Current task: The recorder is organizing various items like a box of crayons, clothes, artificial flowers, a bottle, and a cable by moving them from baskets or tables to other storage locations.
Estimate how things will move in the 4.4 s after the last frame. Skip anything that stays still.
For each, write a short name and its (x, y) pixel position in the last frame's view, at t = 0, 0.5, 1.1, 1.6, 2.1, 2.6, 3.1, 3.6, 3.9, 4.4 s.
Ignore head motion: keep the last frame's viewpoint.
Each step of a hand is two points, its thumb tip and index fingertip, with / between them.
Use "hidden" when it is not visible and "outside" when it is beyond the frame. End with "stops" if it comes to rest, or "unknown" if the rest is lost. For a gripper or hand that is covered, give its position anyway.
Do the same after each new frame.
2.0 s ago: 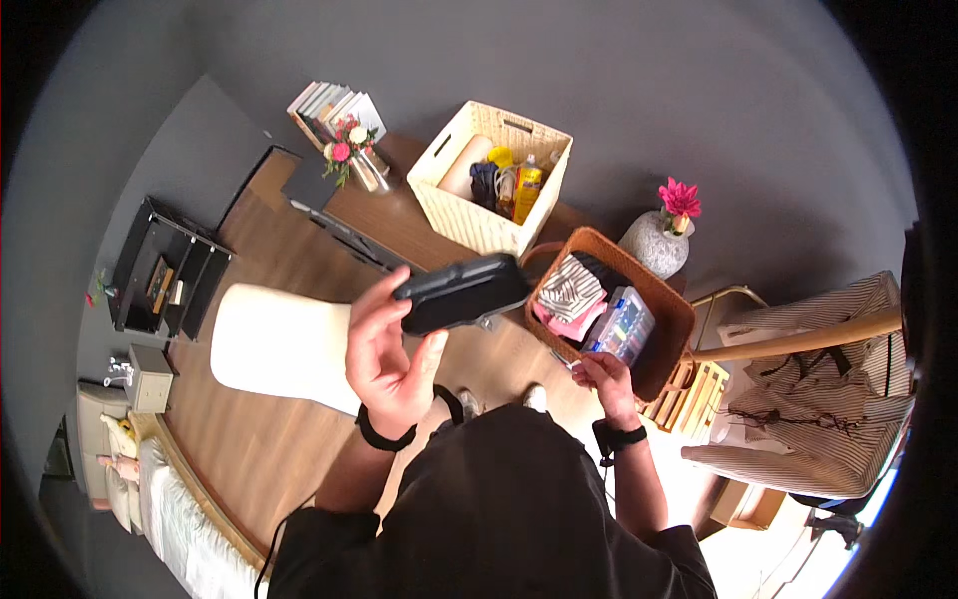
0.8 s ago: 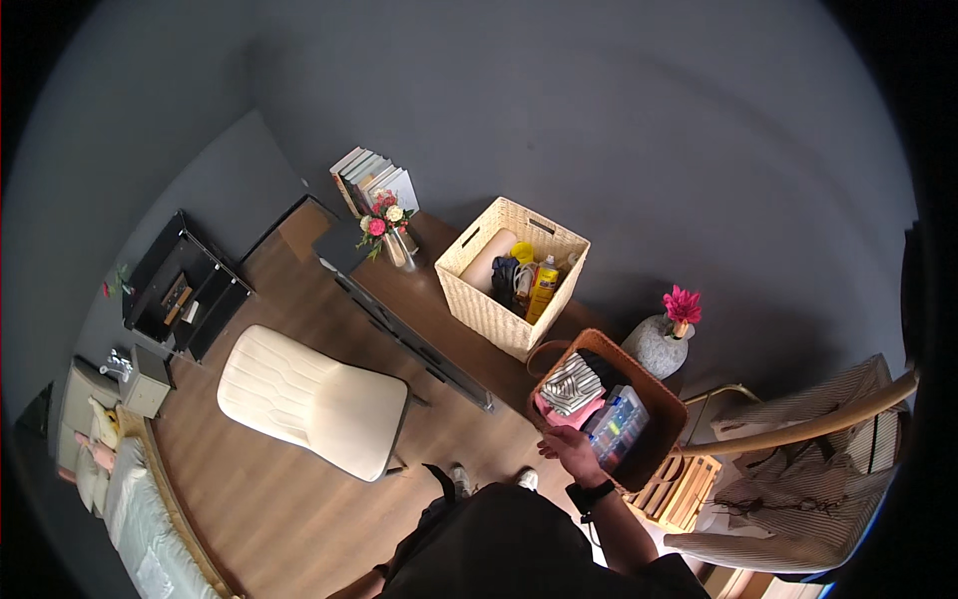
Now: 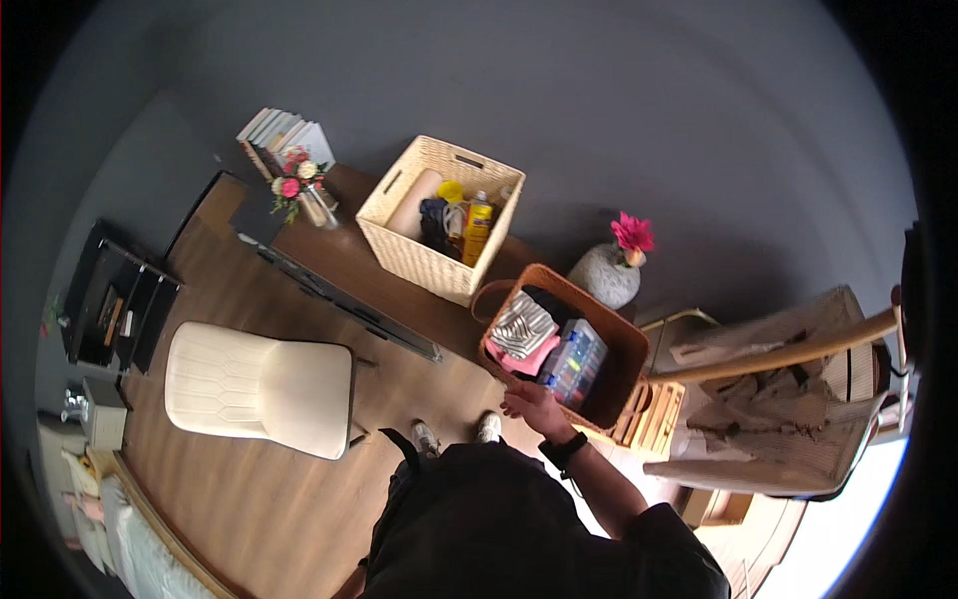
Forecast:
clear plastic box of colored thread spools: (573, 362) (573, 362) (573, 362) (573, 362) (586, 358) (619, 352) (586, 393) (436, 393) (406, 432) (269, 535)
left hand: (408, 512)/(411, 515) (381, 508)/(381, 516) (354, 487)/(349, 496) (422, 400)/(421, 397) (420, 406)/(421, 405) (485, 392)/(483, 395) (494, 402)/(495, 382) (390, 411)/(403, 400) (369, 459)/(375, 449) (290, 534)/(290, 521)
right hand: (508, 397)/(506, 396) (524, 406)/(522, 406) (549, 393)/(547, 389) (584, 372)/(578, 370) (582, 364)/(578, 362) (601, 358)/(586, 354) (566, 408)/(543, 393) (560, 430)/(548, 434) (504, 446)/(496, 443) (395, 479)/(391, 474)

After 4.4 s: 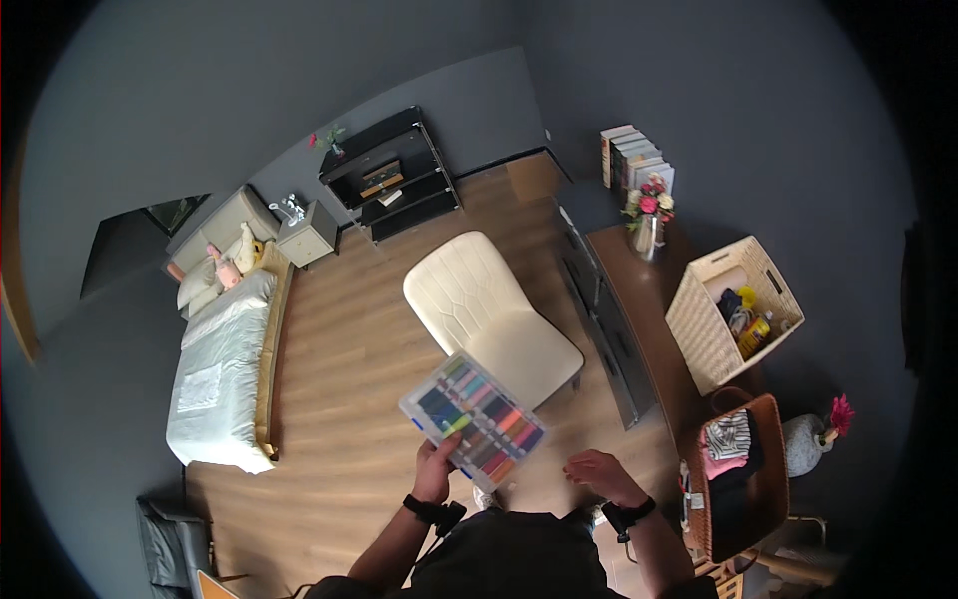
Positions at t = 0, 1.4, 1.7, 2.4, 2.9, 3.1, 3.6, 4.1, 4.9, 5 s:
clear plastic box of colored thread spools: (472, 419) (296, 219) (333, 178) (381, 133) (394, 126) (396, 126) (386, 120) stops
left hand: (457, 436)/(461, 428) (294, 260)/(304, 259) (326, 208)/(334, 210) (369, 156)/(369, 161) (376, 142)/(378, 148) (383, 146)/(380, 153) (370, 144)/(370, 148) (334, 149)/(330, 149) (338, 156)/(342, 158) (344, 158)/(345, 162)
right hand: (574, 469)/(571, 464) (327, 236)/(333, 234) (357, 189)/(364, 190) (395, 138)/(406, 136) (400, 126)/(413, 125) (404, 126)/(415, 123) (400, 125)/(404, 120) (410, 144)/(410, 144) (397, 178)/(399, 179) (394, 179)/(397, 180)

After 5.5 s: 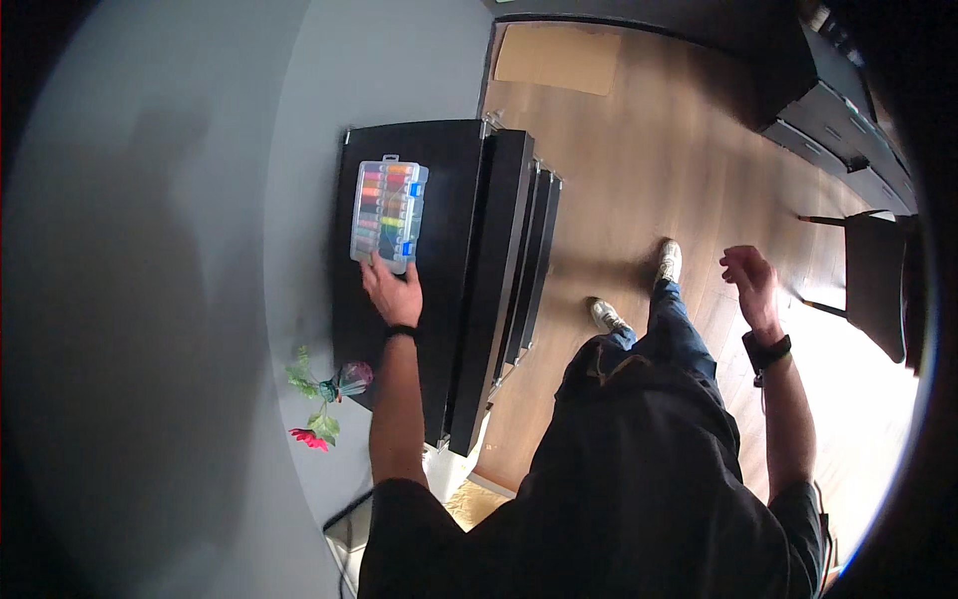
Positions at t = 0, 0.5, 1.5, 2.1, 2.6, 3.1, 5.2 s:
clear plastic box of colored thread spools: (388, 214) (367, 271) (396, 293) stops
left hand: (409, 264)/(370, 251) (388, 302)/(366, 288) (591, 345)/(590, 343) (595, 376)/(586, 368) (778, 339)/(774, 340) (863, 375)/(858, 370) unknown
right hand: (734, 260)/(728, 254) (738, 264)/(733, 257) (735, 348)/(733, 350) (777, 432)/(774, 430) (825, 444)/(822, 442) (792, 498)/(787, 500) unknown

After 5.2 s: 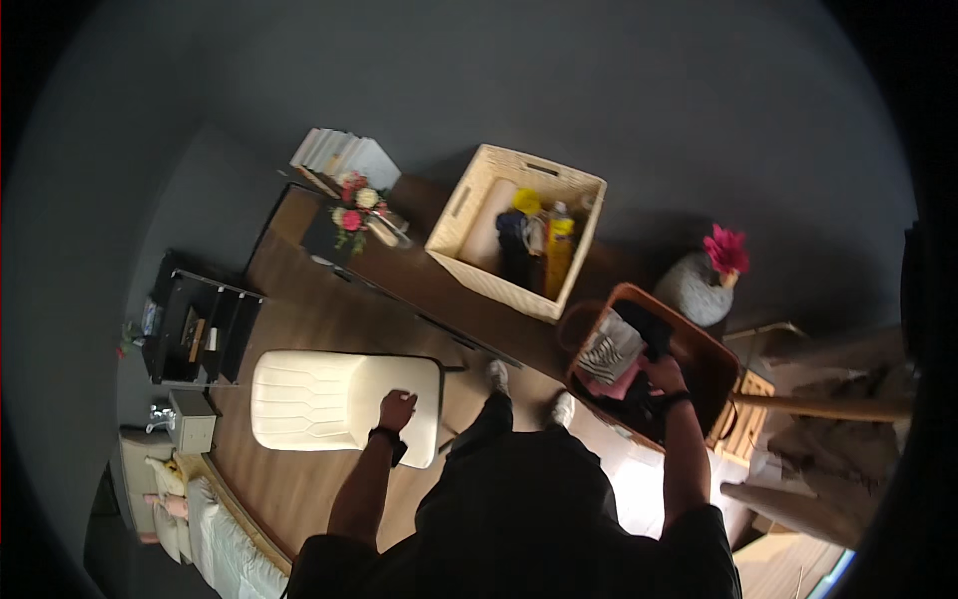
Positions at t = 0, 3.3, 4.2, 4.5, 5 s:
left hand: (414, 395)/(408, 394) (384, 351)/(380, 354) (418, 421)/(418, 426) (405, 441)/(405, 442) (414, 435)/(414, 437)
right hand: (641, 358)/(650, 367) (613, 347)/(637, 347) (628, 353)/(657, 362) (626, 343)/(644, 351) (636, 347)/(639, 352)

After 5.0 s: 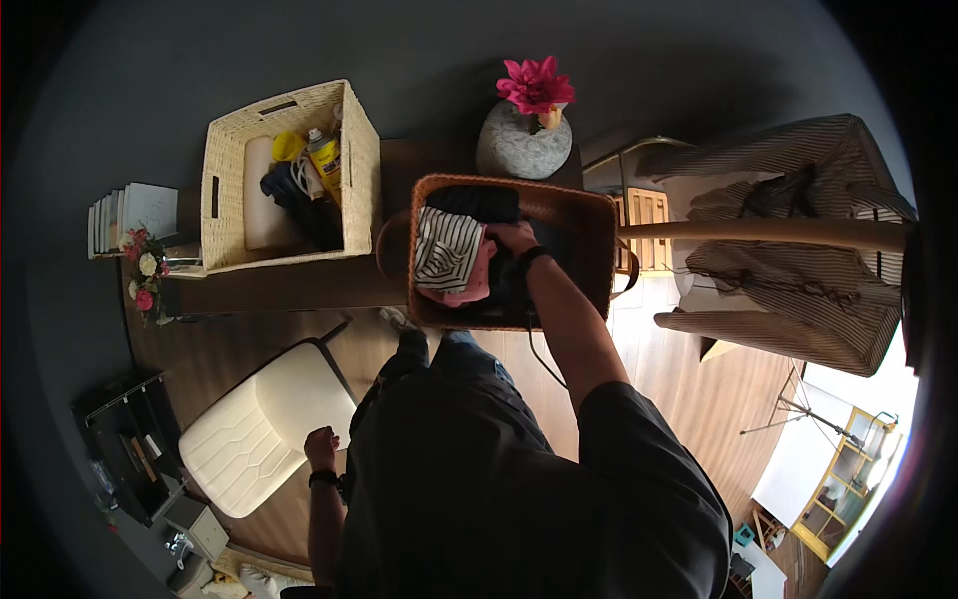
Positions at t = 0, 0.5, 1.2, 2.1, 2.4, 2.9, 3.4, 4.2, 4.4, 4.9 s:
folded black garment: (488, 211) (498, 244) (552, 286) (517, 272) (535, 269) (491, 305) stops
bundle of pink and striped clothes: (454, 258) (454, 258) (454, 258) (454, 258) (454, 258) (454, 258) (441, 263) (532, 237) stops
left hand: (329, 428)/(331, 428) (315, 418)/(317, 419) (331, 341)/(325, 335) (329, 369)/(323, 365) (342, 365)/(337, 362) (333, 364)/(327, 360) (325, 401)/(321, 400) (341, 349)/(335, 345) (351, 343)/(345, 338) (345, 373)/(339, 383)
right hand: (482, 226)/(490, 227) (515, 236)/(527, 227) (632, 262)/(635, 232) (558, 248)/(570, 245) (570, 257)/(585, 246) (469, 252)/(462, 222) (441, 245)/(444, 227) (573, 254)/(596, 235) (597, 259)/(618, 241) (594, 240)/(601, 228)

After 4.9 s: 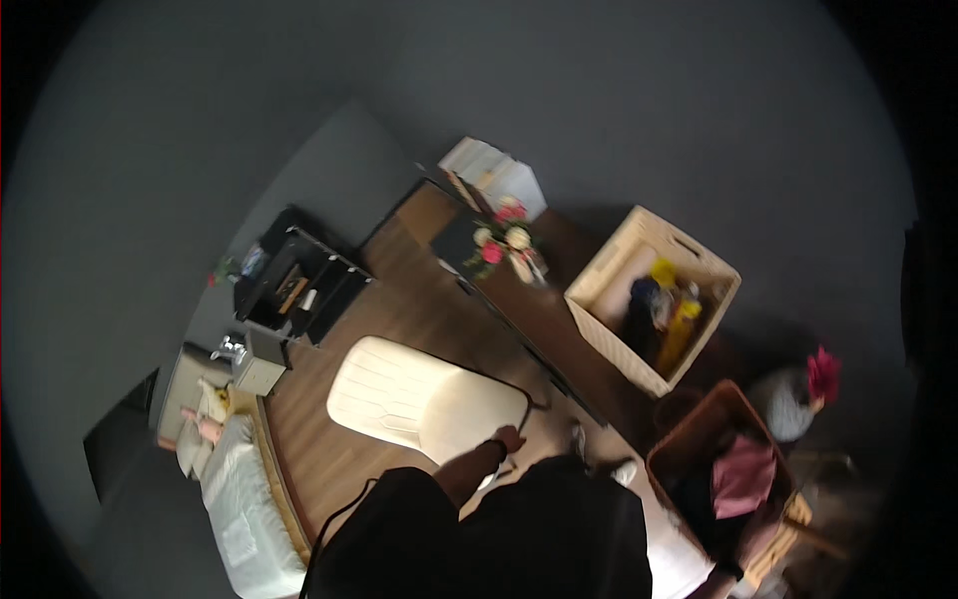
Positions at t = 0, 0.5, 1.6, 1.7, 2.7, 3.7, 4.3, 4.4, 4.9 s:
brown woven basket with handles: (720, 473) (720, 473) (722, 467) (722, 467) (511, 516) (339, 542) (294, 505) (282, 499) (246, 433)
left hand: (526, 438)/(512, 438) (527, 440)/(516, 440) (649, 441)/(639, 431) (650, 441)/(640, 431) (436, 543)/(434, 543) (329, 587)/(329, 585) (287, 551)/(277, 546) (278, 544)/(270, 539) (245, 476)/(243, 481)
right hand: (767, 502)/(775, 497) (755, 427)/(756, 427) (741, 535)/(756, 532) (737, 534)/(749, 532) (619, 527)/(620, 522) (405, 508)/(408, 504) (340, 474)/(344, 472) (323, 468)/(327, 466) (278, 410)/(282, 407)

